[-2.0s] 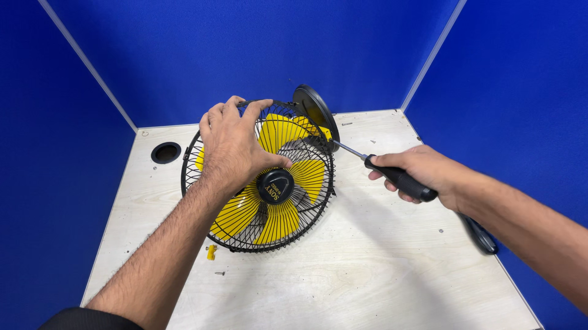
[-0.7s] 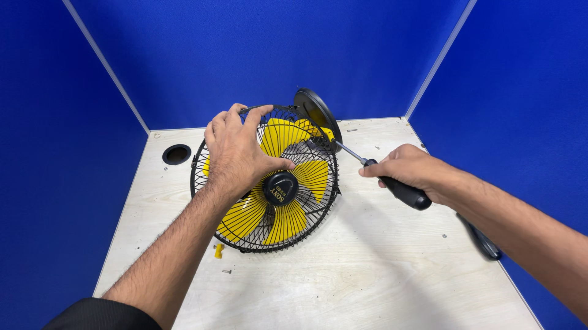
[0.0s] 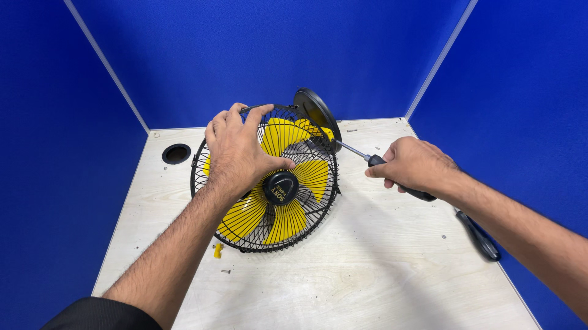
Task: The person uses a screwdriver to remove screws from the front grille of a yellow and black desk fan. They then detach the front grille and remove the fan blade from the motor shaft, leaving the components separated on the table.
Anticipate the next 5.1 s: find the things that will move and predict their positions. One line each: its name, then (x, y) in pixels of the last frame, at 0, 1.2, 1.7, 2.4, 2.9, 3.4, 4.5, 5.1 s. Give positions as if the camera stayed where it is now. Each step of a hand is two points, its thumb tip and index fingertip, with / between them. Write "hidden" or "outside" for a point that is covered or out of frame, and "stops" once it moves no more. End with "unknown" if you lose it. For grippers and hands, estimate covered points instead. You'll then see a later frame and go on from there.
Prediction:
black-handled screwdriver: (384, 169) (383, 166) (382, 170) (385, 175) (385, 176) (382, 177) (383, 182) (384, 184)
yellow fan stand with round black base: (310, 126) (310, 126) (310, 126) (342, 128) stops
right hand: (372, 176)/(389, 178) (374, 160)/(383, 176) (377, 164)/(376, 180) (377, 167)/(373, 187) (378, 169)/(373, 188) (372, 168)/(366, 183) (370, 179)/(373, 193) (371, 178)/(377, 195)

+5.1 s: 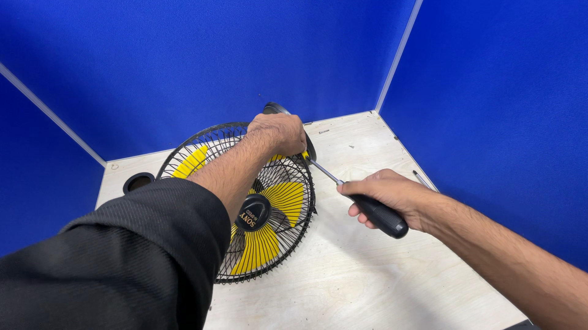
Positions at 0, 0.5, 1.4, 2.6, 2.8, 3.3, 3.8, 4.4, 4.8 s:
black-handled screwdriver: (356, 196) (353, 193) (355, 195) (357, 196) (361, 214) (350, 229) (346, 226) stops
left hand: (299, 147)/(295, 146) (298, 150)/(297, 148) (299, 149)/(297, 146) (301, 155)/(290, 144) (299, 153)/(292, 142) (299, 155)/(292, 143) (303, 157)/(291, 143) stops
right hand: (344, 189)/(353, 204) (342, 183)/(345, 203) (346, 183)/(348, 204) (344, 202)/(358, 192) (353, 222)/(362, 215) (343, 235)/(356, 230) (309, 156)/(315, 168) (311, 164)/(313, 165) (309, 160)/(312, 162)

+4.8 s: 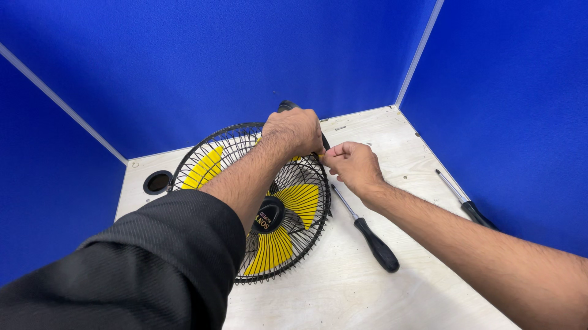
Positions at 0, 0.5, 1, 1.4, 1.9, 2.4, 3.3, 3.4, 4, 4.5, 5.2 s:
black wire front grille: (262, 208) (260, 207) (261, 208) (260, 210) (249, 212) (249, 212) (249, 212) (249, 212) (251, 216) (253, 213) (250, 206)
fan head with yellow blades and rear grille: (263, 202) (261, 201) (261, 202) (259, 202) (249, 202) (249, 202) (249, 202) (249, 202) (251, 204) (252, 203) (249, 196)
yellow fan stand with round black base: (324, 141) (325, 142) (325, 142) (325, 144) (288, 146) stops
small yellow plastic clamp: (322, 157) (322, 157) (321, 157) (325, 159) (328, 151) (303, 199) (193, 294) (192, 296) (188, 289) (185, 284) (185, 284)
left hand: (320, 157)/(307, 138) (320, 155)/(309, 139) (321, 157)/(312, 142) (322, 160)/(315, 149) (325, 163)/(314, 154) (304, 207)/(298, 189) (191, 301)/(188, 296) (191, 304)/(188, 299) (211, 224)/(169, 213) (173, 182)/(177, 190) (166, 173)/(180, 178)
right hand: (325, 160)/(327, 161) (328, 163)/(330, 165) (324, 162)/(328, 161) (328, 165)/(331, 159) (333, 153)/(332, 148) (315, 202)/(310, 199) (325, 232)/(321, 231) (331, 223)/(331, 219) (308, 209)/(332, 185) (304, 207)/(330, 182) (285, 120)/(286, 125)

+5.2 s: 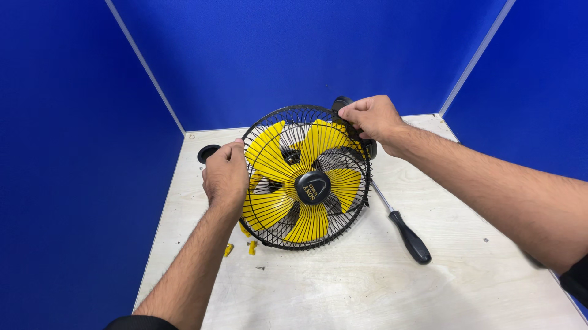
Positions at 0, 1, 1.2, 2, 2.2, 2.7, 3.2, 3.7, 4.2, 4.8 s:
black wire front grille: (309, 181) (306, 182) (305, 182) (326, 198) (325, 198) (319, 203) (319, 198) (324, 187) (321, 189) (312, 196)
fan head with yellow blades and rear grille: (303, 176) (300, 177) (300, 177) (319, 192) (318, 191) (313, 197) (313, 193) (318, 186) (316, 188) (311, 193)
yellow fan stand with round black base: (345, 131) (345, 131) (345, 131) (345, 131) (345, 131) (347, 137) (381, 133) (434, 133) (428, 136) (428, 136)
left hand: (238, 144)/(244, 151) (235, 146)/(238, 164) (234, 146)/(240, 160) (254, 158)/(263, 174) (238, 165)/(251, 178) (248, 220)/(255, 225) (254, 166)/(264, 167) (270, 134)/(276, 148) (256, 150)/(264, 148) (250, 159)/(254, 168)
right hand: (343, 113)/(342, 118) (345, 116)/(344, 121) (346, 129)/(344, 136) (366, 164)/(371, 151) (372, 152)/(371, 149) (366, 139)/(370, 128) (408, 142)/(406, 142) (463, 151)/(466, 151) (370, 111)/(368, 108) (344, 124)/(342, 131)

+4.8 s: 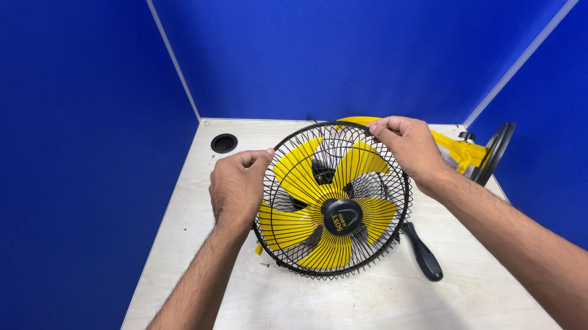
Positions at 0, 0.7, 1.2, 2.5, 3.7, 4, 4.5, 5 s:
black wire front grille: (335, 206) (343, 204) (346, 203) (343, 204) (339, 198) (339, 195) (345, 191) (343, 190)
fan head with yellow blades and rear grille: (330, 198) (338, 196) (339, 197) (337, 198) (335, 192) (335, 191) (339, 188) (337, 186)
left hand: (268, 155)/(270, 164) (282, 144)/(278, 155) (280, 138)/(281, 144) (315, 184)/(267, 140) (305, 186)/(256, 148) (306, 184)/(257, 147) (314, 177)/(262, 139) (255, 196)/(247, 192)
right hand: (373, 127)/(368, 133) (388, 128)/(381, 134) (392, 131)/(383, 136) (398, 145)/(396, 155) (401, 237)/(396, 230) (405, 231)/(397, 227) (392, 196)/(415, 178) (386, 195)/(406, 178)

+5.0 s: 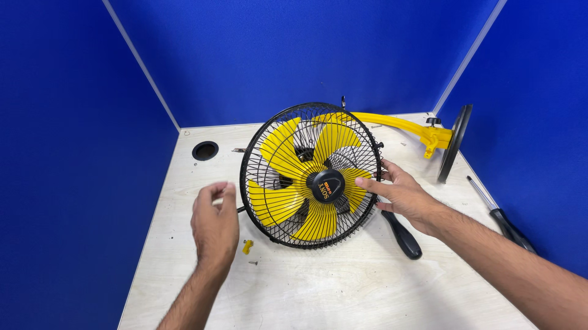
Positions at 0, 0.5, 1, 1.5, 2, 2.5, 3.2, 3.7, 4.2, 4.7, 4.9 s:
black wire front grille: (319, 180) (319, 179) (315, 176) (304, 165) (303, 165) (298, 165) (256, 159) (175, 213) (189, 257) (182, 251) (181, 242)
fan head with yellow blades and rear grille: (311, 175) (311, 174) (309, 171) (300, 161) (300, 162) (293, 166) (285, 178) (285, 178) (285, 178) (291, 175) (308, 175)
left hand: (234, 192)/(227, 190) (268, 242)/(275, 245) (264, 235)/(271, 239) (249, 221)/(254, 217) (267, 211)/(258, 218) (273, 207)/(257, 217) (162, 211)/(199, 228) (61, 247)/(164, 246) (97, 305)/(136, 287) (95, 302)/(124, 276) (100, 294)/(123, 271)
right hand: (358, 179)/(376, 163) (360, 180)/(378, 163) (353, 177)/(375, 163) (341, 171)/(355, 161) (340, 177)/(366, 159) (341, 177)/(364, 157) (331, 185)/(341, 147) (290, 197)/(280, 170) (350, 159)/(355, 148) (357, 177)/(352, 182) (373, 179)/(369, 183)

